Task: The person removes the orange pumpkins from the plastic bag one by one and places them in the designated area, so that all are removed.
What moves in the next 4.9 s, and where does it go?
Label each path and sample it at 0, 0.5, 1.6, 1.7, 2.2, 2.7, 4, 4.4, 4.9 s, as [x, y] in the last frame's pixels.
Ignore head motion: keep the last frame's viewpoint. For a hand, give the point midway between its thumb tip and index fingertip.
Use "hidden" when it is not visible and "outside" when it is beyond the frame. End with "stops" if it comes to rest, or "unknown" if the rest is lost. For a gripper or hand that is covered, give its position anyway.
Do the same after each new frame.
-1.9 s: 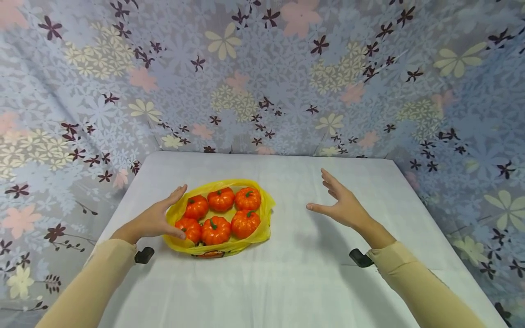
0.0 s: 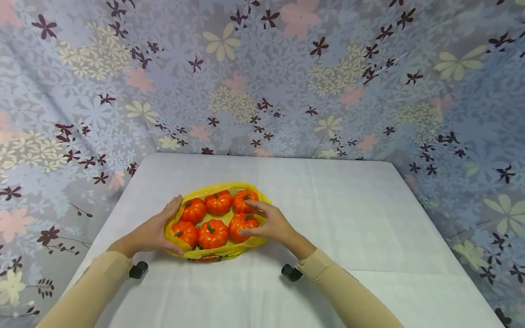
small orange pumpkin: [243, 227] [244, 227] [251, 206] [255, 206] [306, 196] [354, 197] [355, 207] stops
right hand: [250, 217] [252, 222] [260, 206] [263, 204] [313, 195] [362, 196] [367, 188] [358, 178] [323, 175]

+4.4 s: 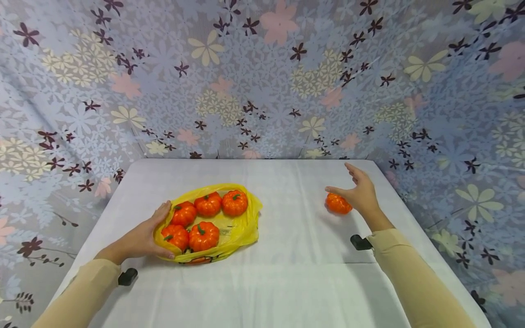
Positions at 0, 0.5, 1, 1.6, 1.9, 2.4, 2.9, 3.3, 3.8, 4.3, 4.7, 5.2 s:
small orange pumpkin: [234, 203] [234, 203] [234, 203] [234, 203] [234, 203] [234, 203] [234, 205] [235, 202] [247, 190] [276, 189] [297, 193] [310, 196]
right hand: [341, 174] [308, 172] [281, 179] [251, 196] [241, 199] [243, 199] [240, 203] [241, 199] [253, 188] [282, 187] [303, 190] [316, 194]

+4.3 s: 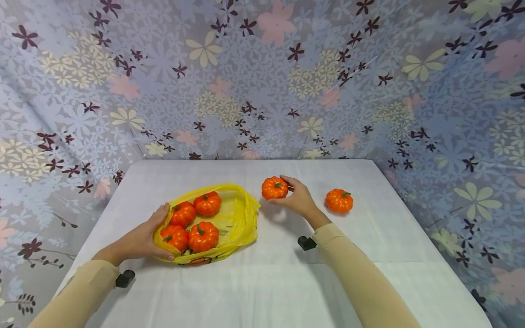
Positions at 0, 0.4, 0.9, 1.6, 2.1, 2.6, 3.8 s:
small orange pumpkin: [275, 190] [296, 193] [309, 197] [311, 199] stops
right hand: [281, 187] [301, 190] [315, 194] [317, 196] [316, 189] [304, 184] [231, 209]

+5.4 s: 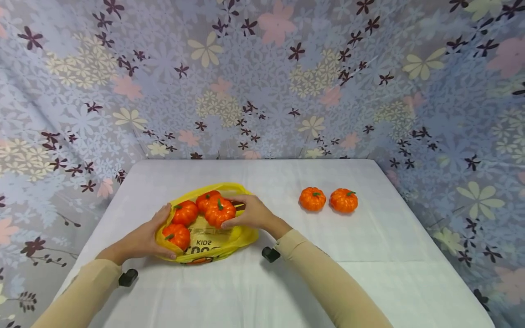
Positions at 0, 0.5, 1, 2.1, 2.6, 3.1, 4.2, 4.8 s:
small orange pumpkin: [220, 213] [262, 187] [279, 197] stops
small orange pumpkin: [208, 201] [208, 201] [208, 201] [208, 201] [208, 201] [208, 201] [217, 203] [222, 204]
right hand: [229, 210] [269, 185] [286, 193] [260, 188] [234, 200] [227, 202] [228, 203] [234, 204]

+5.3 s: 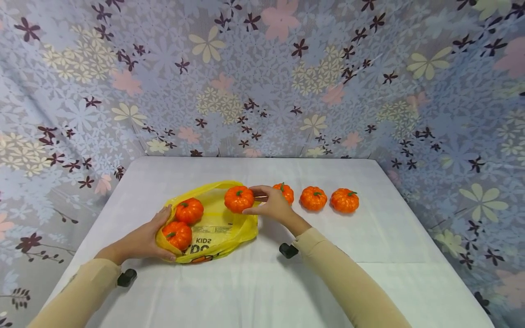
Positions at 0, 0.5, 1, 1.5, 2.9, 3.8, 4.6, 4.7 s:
small orange pumpkin: [239, 200] [278, 205] [316, 216] [346, 222] [348, 230] stops
right hand: [252, 199] [292, 206] [329, 218] [360, 225] [336, 204] [279, 209] [241, 216] [235, 218]

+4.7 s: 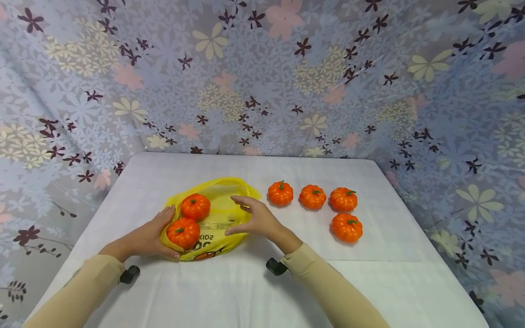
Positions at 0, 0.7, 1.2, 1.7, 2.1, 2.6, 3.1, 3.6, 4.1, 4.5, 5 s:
small orange pumpkin: [183, 233] [183, 233] [184, 234] [182, 234] [185, 226] [224, 212] [269, 203] [301, 209] [311, 216] stops
right hand: [235, 214] [205, 228] [195, 233] [193, 232] [196, 223] [233, 211] [279, 203] [310, 209] [320, 215] [319, 217] [320, 210]

